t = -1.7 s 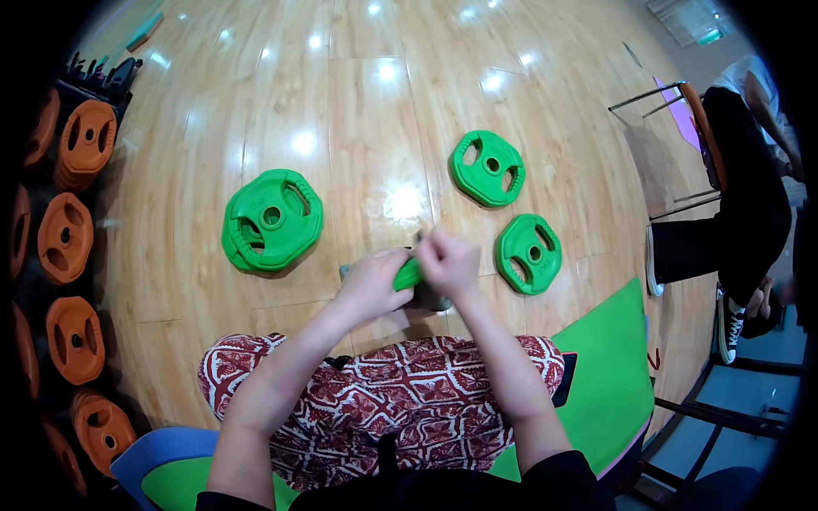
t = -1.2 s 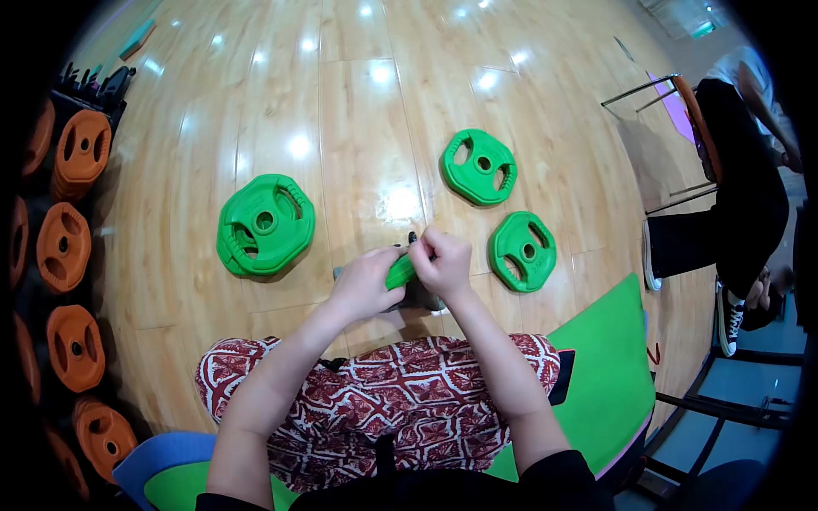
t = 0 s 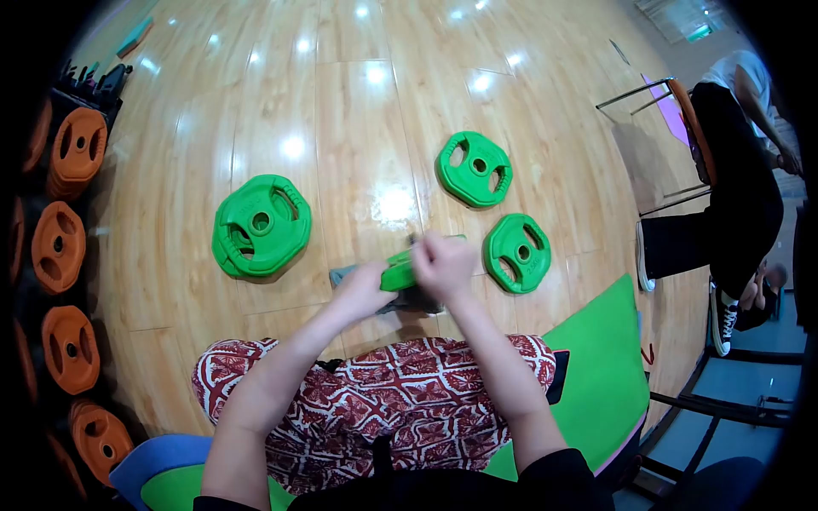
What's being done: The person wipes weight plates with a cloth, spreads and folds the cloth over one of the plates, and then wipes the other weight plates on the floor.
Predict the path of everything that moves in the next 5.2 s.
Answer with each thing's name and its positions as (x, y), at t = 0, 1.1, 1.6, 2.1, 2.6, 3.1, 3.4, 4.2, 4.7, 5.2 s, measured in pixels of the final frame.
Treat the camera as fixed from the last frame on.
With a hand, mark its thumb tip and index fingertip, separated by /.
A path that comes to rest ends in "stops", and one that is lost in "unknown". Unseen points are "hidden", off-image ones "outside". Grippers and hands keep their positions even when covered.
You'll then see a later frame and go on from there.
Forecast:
green weight plate: (404, 267) (405, 265) (424, 254) (413, 264) (421, 259) (423, 257) (424, 259) (407, 275) (411, 266) (407, 265)
gray cloth: (412, 299) (416, 298) (393, 306) (424, 297) (398, 307) (345, 277) (439, 293) (458, 276) (460, 272) (419, 293)
left hand: (394, 295)/(392, 278) (396, 290)/(390, 274) (394, 292)/(391, 278) (393, 293)/(389, 276) (392, 294)/(389, 276) (395, 300)/(388, 288) (389, 275)/(390, 278) (392, 300)/(382, 289) (401, 300)/(391, 285) (398, 291)/(391, 281)
right hand: (415, 240)/(427, 252) (415, 245)/(429, 257) (394, 264)/(412, 272) (428, 238)/(440, 248) (400, 265)/(417, 273) (382, 288)/(394, 288) (372, 308)/(386, 310) (523, 223)/(522, 238) (516, 217)/(517, 236) (426, 227)/(434, 241)

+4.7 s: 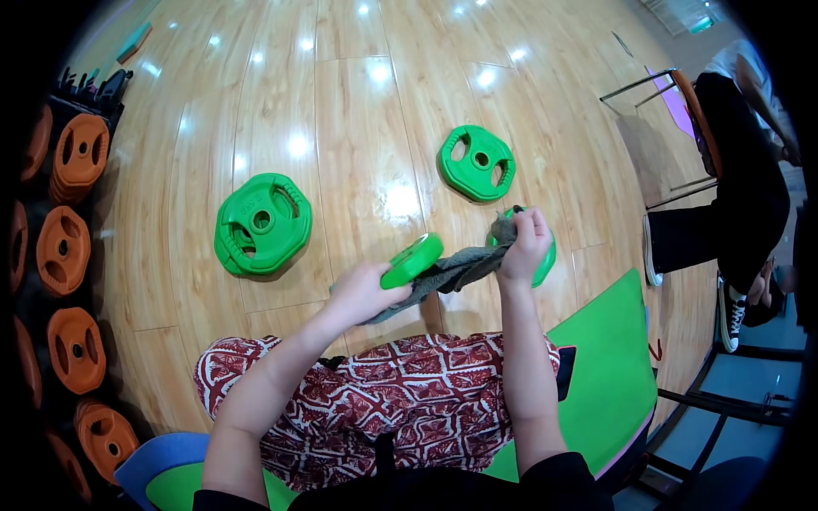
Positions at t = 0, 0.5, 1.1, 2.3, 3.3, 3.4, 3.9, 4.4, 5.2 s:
green weight plate: (412, 262) (406, 261) (426, 249) (401, 261) (423, 248) (421, 248) (421, 240) (377, 244) (371, 241)
gray cloth: (460, 267) (420, 289) (380, 315) (405, 298) (376, 316) (387, 258) (374, 313) (430, 271) (391, 300)
left hand: (401, 296)/(392, 282) (398, 288)/(391, 277) (400, 294)/(394, 283) (398, 286)/(390, 277) (395, 291)/(391, 282) (394, 293)/(390, 283) (400, 284)/(397, 274) (369, 251)/(365, 242) (351, 236)/(341, 243)
right hand: (517, 210)/(518, 230) (425, 222)/(434, 236) (391, 262)/(405, 268) (415, 240)/(422, 251) (375, 273)/(392, 278) (373, 277)/(391, 283) (381, 263)/(394, 265) (513, 204)/(506, 225) (390, 307)/(414, 289)

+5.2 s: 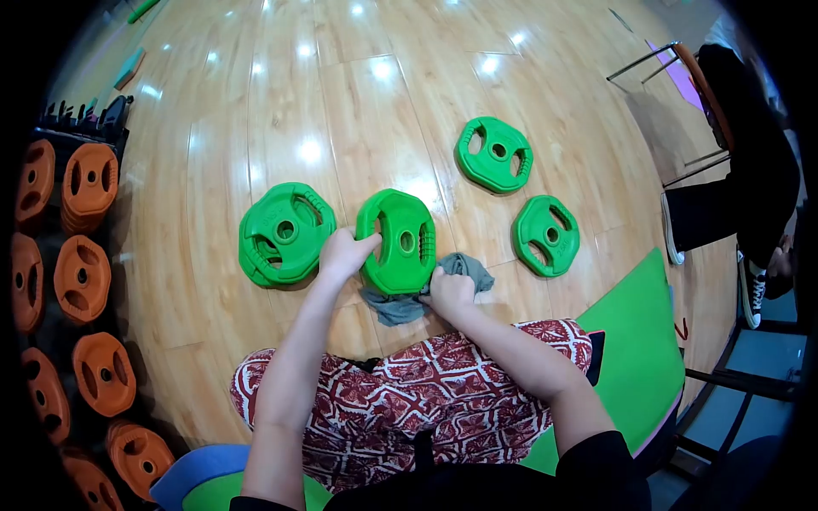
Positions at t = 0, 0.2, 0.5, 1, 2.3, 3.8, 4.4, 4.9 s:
green weight plate: (399, 241) (396, 240) (390, 241) (419, 262) (428, 287) hidden hidden hidden
gray cloth: (422, 298) (412, 302) (484, 229) (517, 207) (435, 211) (417, 228) stops
left hand: (377, 238)/(367, 245) (376, 239)/(363, 244) (364, 247)/(349, 242) (398, 283)/(379, 290) (367, 196)/(364, 181) (419, 257)/(407, 229) (418, 268)/(408, 240) (421, 242)/(410, 215)
right hand: (421, 304)/(443, 285) (436, 289)/(447, 281) (528, 200)/(525, 210) (546, 188)/(543, 198) (511, 183)/(508, 162) (419, 250)/(431, 217) (422, 263)/(435, 232) (423, 238)/(433, 208)

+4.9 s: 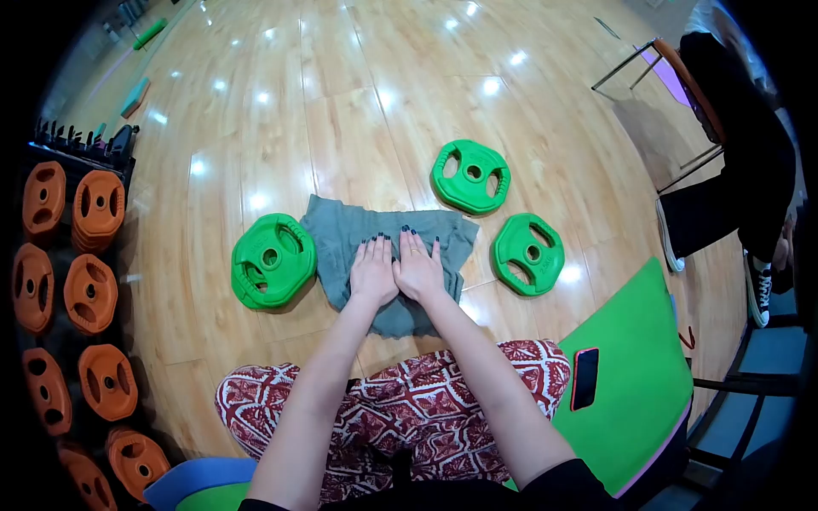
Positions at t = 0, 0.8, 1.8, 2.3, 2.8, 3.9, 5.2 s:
left hand: (395, 267)/(385, 242) (396, 287)/(385, 262) (394, 285)/(385, 261) (395, 268)/(385, 242) (392, 296)/(383, 267) (391, 289)/(381, 258) (387, 289)/(382, 255)
right hand: (397, 263)/(407, 234) (397, 280)/(414, 244) (396, 279)/(411, 247) (397, 266)/(408, 236) (394, 292)/(407, 258) (391, 287)/(405, 253) (390, 278)/(394, 247)

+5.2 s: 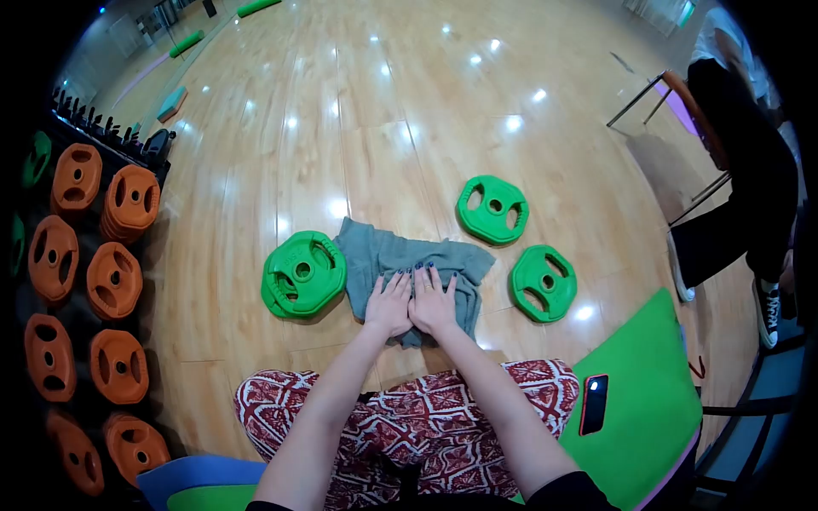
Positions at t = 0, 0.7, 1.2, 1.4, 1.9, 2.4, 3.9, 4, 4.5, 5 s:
gray cloth: (412, 271) (412, 275) (411, 296) (412, 293) (408, 293) (430, 180) (402, 273) stops
left hand: (411, 308)/(408, 277) (417, 313)/(410, 281) (412, 358)/(411, 322) (392, 339)/(389, 316) (394, 319)/(383, 323) (365, 192)/(371, 200) (387, 320)/(377, 325) (387, 323)/(379, 325) (376, 317)/(370, 314) (383, 319)/(375, 316)
right hand: (415, 298)/(420, 270) (415, 304)/(420, 276) (419, 348)/(422, 318) (437, 317)/(442, 301) (447, 303)/(454, 303) (500, 202)/(500, 207) (416, 330)/(418, 326) (447, 310)/(450, 308) (456, 311)/(458, 311) (462, 306)/(465, 306)

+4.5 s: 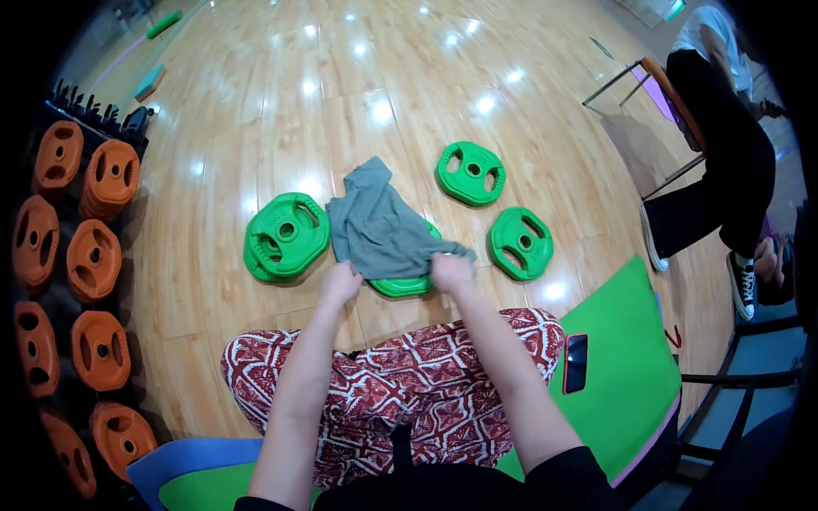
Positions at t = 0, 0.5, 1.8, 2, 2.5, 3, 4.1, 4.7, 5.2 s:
gray cloth: (386, 233) (387, 232) (399, 244) (392, 240) (398, 248) (395, 249) (398, 237) (395, 222) (397, 242)
left hand: (360, 275)/(353, 274) (367, 276)/(358, 274) (430, 286)/(420, 285) (404, 276)/(389, 276) (429, 281)/(414, 280) (441, 283)/(429, 284) (394, 263)/(376, 251) (381, 235)/(363, 235) (378, 282)/(363, 284)
right hand: (438, 267)/(440, 268) (443, 263)/(446, 264) (436, 256)/(438, 260) (442, 249)/(445, 254) (446, 239)/(448, 244) (442, 241)/(444, 246) (433, 246)/(441, 242) (432, 221)/(435, 226) (438, 272)/(440, 270)

